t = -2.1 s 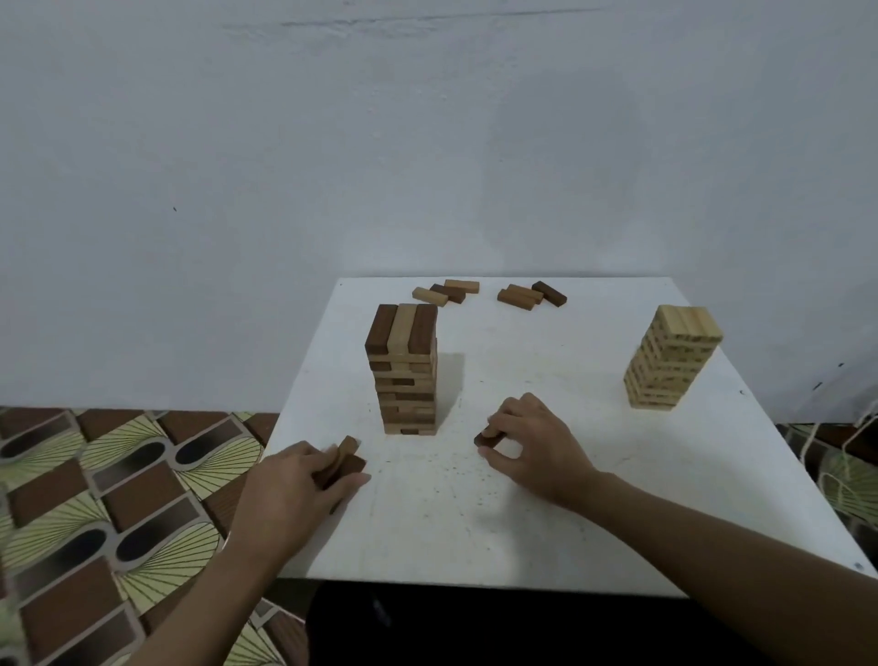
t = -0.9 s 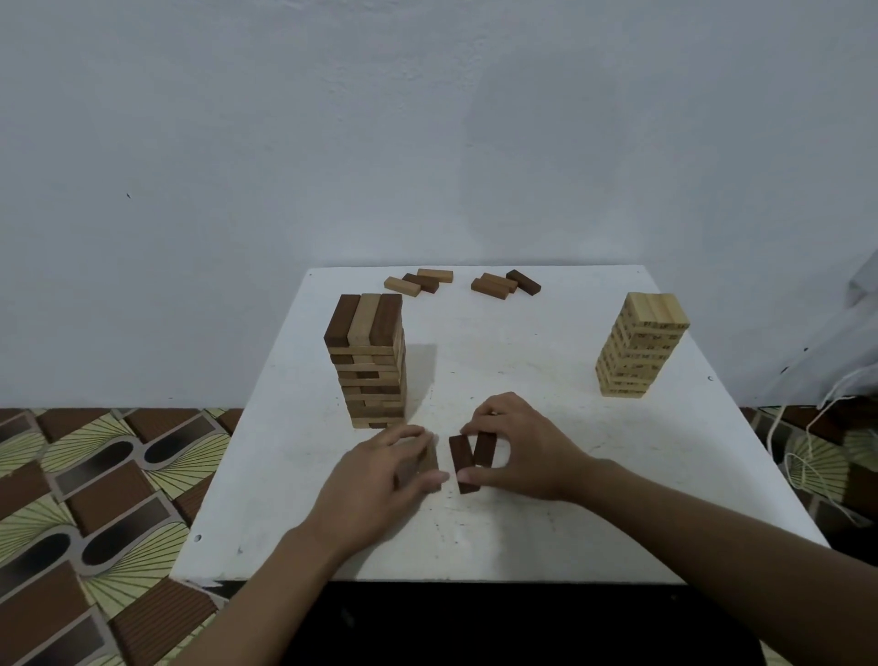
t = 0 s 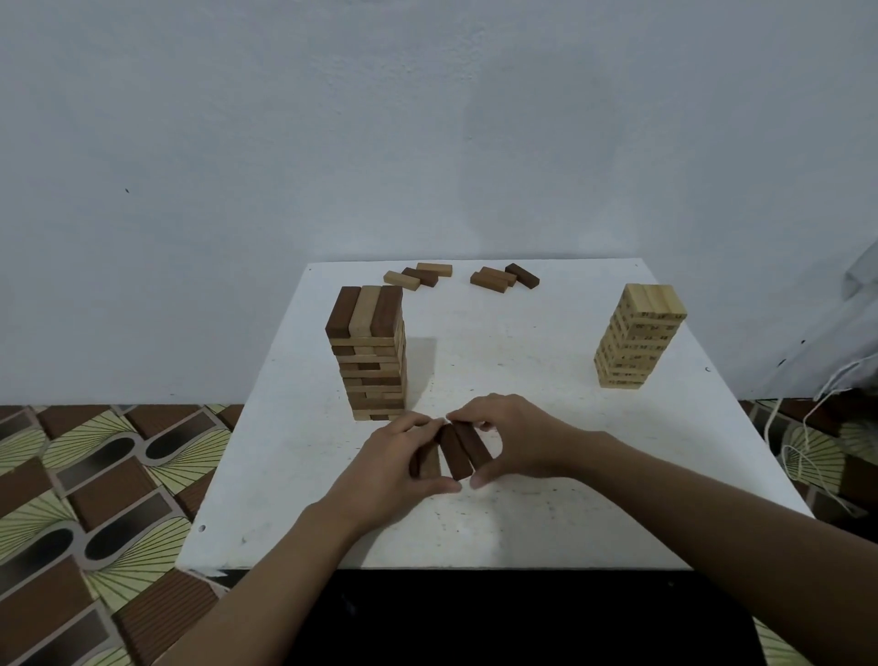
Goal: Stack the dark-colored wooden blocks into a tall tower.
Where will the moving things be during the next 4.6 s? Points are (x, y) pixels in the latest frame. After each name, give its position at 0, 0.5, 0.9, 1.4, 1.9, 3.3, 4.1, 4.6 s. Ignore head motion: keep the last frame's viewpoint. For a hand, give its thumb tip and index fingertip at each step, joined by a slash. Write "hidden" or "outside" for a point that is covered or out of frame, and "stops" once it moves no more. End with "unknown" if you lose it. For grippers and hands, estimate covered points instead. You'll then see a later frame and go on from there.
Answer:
light brown wooden block: (431, 460) (437, 455) (442, 453) (462, 451) (469, 452) (477, 453) (489, 456) (492, 394)
dark brown wooden block: (454, 452) (452, 447) (457, 443) (470, 436) (472, 437) (478, 437) (488, 438) (491, 370)
dark brown wooden block: (473, 445) (468, 439) (472, 435) (479, 423) (477, 422) (480, 422) (486, 422) (491, 348)
left hand: (462, 483)/(453, 418) (454, 476)/(449, 427) (466, 467)/(457, 425) (460, 461)/(468, 424) (446, 455)/(456, 436) (479, 466)/(477, 413) (495, 468)/(477, 429) (495, 403)/(477, 365)
right hand: (465, 478)/(448, 415) (457, 477)/(445, 399) (469, 473)/(459, 418) (471, 462)/(462, 399) (478, 466)/(467, 428) (485, 464)/(463, 417) (502, 467)/(486, 424) (511, 411)/(488, 350)

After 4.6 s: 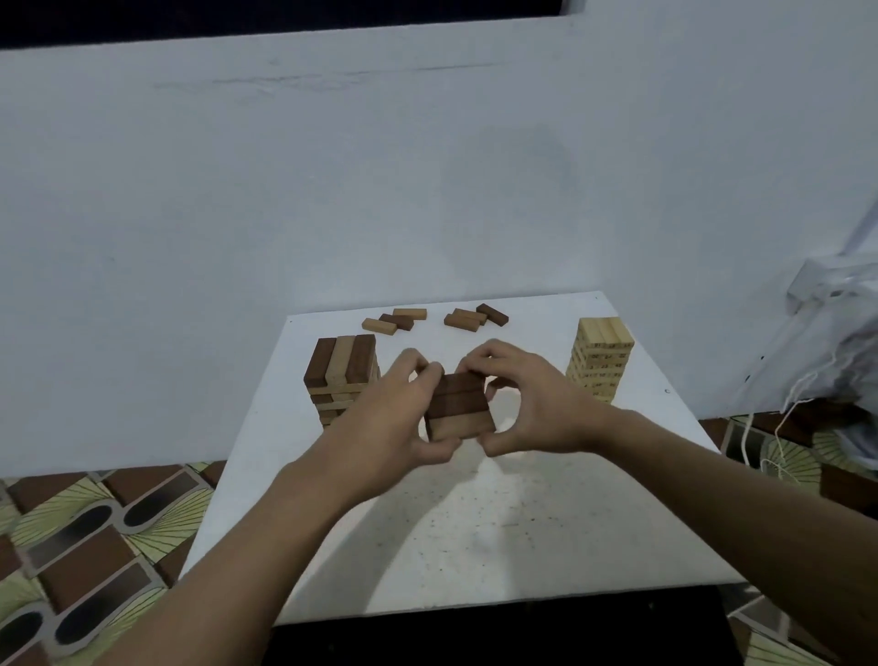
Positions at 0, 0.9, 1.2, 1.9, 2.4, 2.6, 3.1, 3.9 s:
light brown wooden block: (461, 426) (336, 354) stops
dark brown wooden block: (458, 404) (337, 338) stops
dark brown wooden block: (457, 383) (334, 322) (336, 327) (335, 330) (335, 330) (336, 329) (331, 330) (329, 330)
left hand: (463, 434)/(445, 400) (327, 369)/(336, 325) (324, 369)/(337, 330) (323, 378)/(338, 303) (324, 384)/(341, 310) (327, 383)/(341, 311) (323, 353)/(331, 307) (264, 347)/(303, 320)
right hand: (479, 441)/(455, 385) (341, 365)/(345, 308) (340, 367)/(343, 313) (339, 374)/(349, 310) (340, 373)/(351, 312) (345, 376)/(350, 313) (353, 334)/(362, 309) (362, 335)/(375, 316)

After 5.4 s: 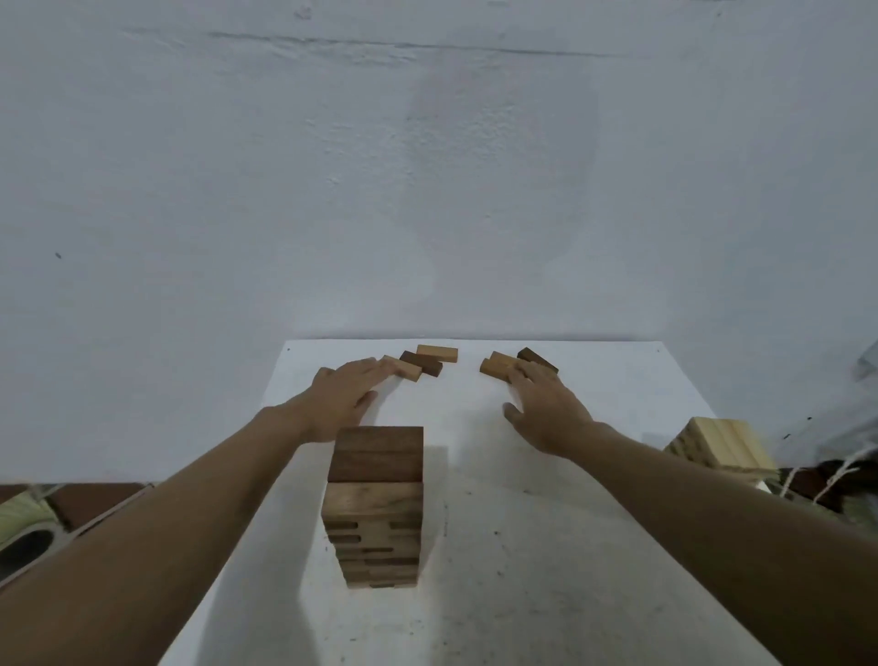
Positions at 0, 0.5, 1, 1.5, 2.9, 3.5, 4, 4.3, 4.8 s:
tan wooden block: (403, 368) (395, 373) (362, 456) (306, 599) outside (535, 661) (532, 651) (541, 625) (554, 625)
reddish brown wooden block: (498, 371) (489, 374) (484, 452) (488, 554) (512, 643) (516, 620) (519, 602) (517, 591) (524, 594)
medium brown wooden block: (506, 361) (499, 364) (495, 436) (495, 531) hidden hidden (486, 631) (495, 624) (501, 609)
left hand: (369, 391)/(395, 361) (375, 384)/(395, 372) (321, 485)/(329, 478) (290, 609)/(303, 599) outside/(507, 633) (538, 652)/(516, 609) outside/(509, 615) outside/(515, 607) (534, 643)/(525, 548)
right hand: (507, 405)/(505, 373) (497, 394)/(496, 361) (492, 463)/(479, 431) (502, 558)/(487, 541) (536, 614)/(485, 596) (526, 636)/(510, 618) (533, 649)/(512, 586) (545, 608)/(516, 573) outside/(510, 560)

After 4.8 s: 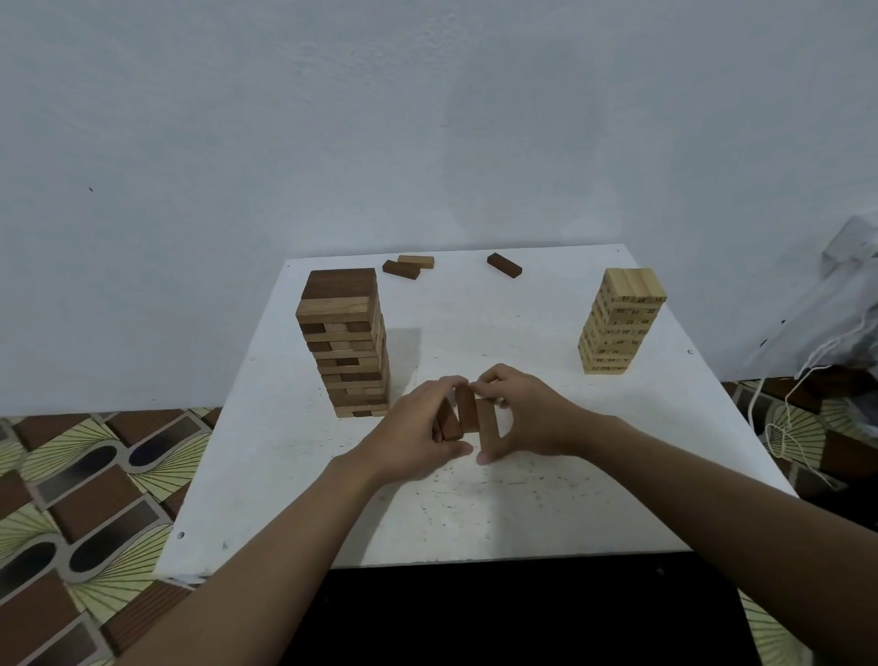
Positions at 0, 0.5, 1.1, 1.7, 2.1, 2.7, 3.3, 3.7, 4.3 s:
tan wooden block: (487, 426) (487, 415) (488, 417) (500, 397) (461, 328) (355, 266) (358, 280) stops
reddish brown wooden block: (466, 409) (469, 416) (470, 419) (478, 400) (434, 331) (330, 267) (335, 281) stops
medium brown wooden block: (449, 420) (451, 417) (452, 420) (457, 401) (403, 332) (306, 267) (312, 282) stops
left hand: (475, 445)/(471, 382) (474, 438)/(470, 375) (470, 445)/(467, 388) (483, 435)/(473, 359) (421, 384)/(429, 294) (322, 299)/(337, 229) (321, 311)/(341, 238) (322, 315)/(329, 230) (329, 318)/(332, 236)
right hand: (473, 461)/(462, 397) (476, 447)/(464, 391) (476, 449)/(470, 398) (484, 437)/(471, 373) (439, 380)/(429, 302) (326, 299)/(350, 269) (328, 313)/(340, 253) (351, 319)/(356, 248) (349, 313)/(354, 256)

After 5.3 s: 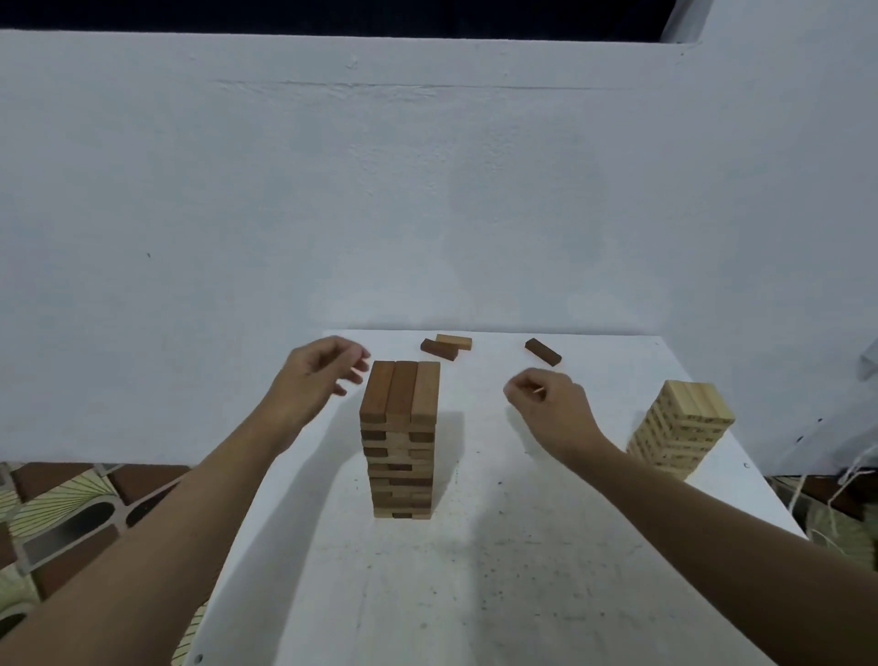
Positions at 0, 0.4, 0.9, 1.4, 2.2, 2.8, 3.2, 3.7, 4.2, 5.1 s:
dark brown wooden block: (439, 349) (439, 349) (447, 351) (401, 377) (326, 518) (372, 612) (466, 614) (512, 599) (524, 540) (521, 534)
light brown wooden block: (454, 341) (454, 341) (457, 340) (413, 363) (332, 488) (363, 577) (444, 576) (489, 565) (503, 536) (504, 517)
dark brown wooden block: (543, 352) (543, 352) (535, 346) (508, 369) (508, 493) (504, 541) (490, 589) (531, 570) (543, 540) (538, 543)
left hand: (355, 351)/(368, 361) (422, 358)/(427, 345) (434, 356)/(450, 337) (390, 394)/(416, 369) (316, 535)/(322, 506) (395, 628)/(377, 599) (470, 619)/(465, 606) (519, 635)/(503, 593) (526, 561)/(526, 512) (546, 581)/(527, 511)
right hand: (511, 387)/(507, 399) (527, 379)/(535, 353) (523, 369)/(532, 345) (515, 385)/(505, 361) (513, 514)/(508, 505) (483, 568)/(499, 539) (477, 650)/(476, 568) (522, 618)/(507, 542) (539, 586)/(524, 519) (539, 563)/(523, 502)

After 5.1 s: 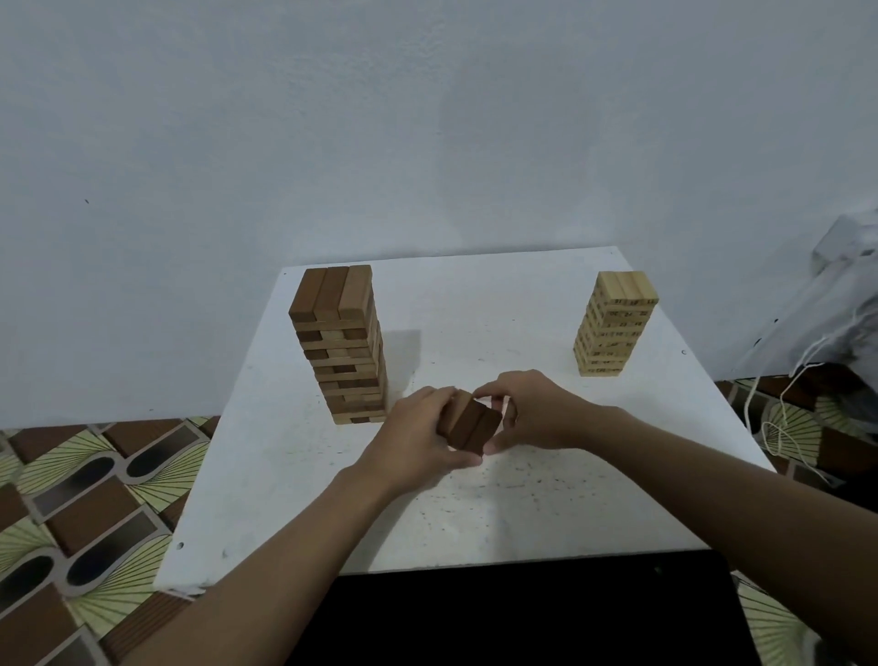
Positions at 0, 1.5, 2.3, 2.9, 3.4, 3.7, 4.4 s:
light brown wooden block: (451, 413) (459, 399) (459, 398) (464, 400) (464, 412) stops
dark brown wooden block: (483, 431) (464, 432) (463, 431) (465, 433) (465, 446) stops
left hand: (487, 459)/(471, 404) (432, 439)/(430, 402) (453, 435)/(426, 381) (465, 439)/(442, 364) (466, 451)/(457, 391) stops
right hand: (482, 447)/(469, 399) (466, 440)/(495, 434) (467, 444)/(466, 382) (465, 442)/(468, 406) (479, 455)/(469, 409) stops

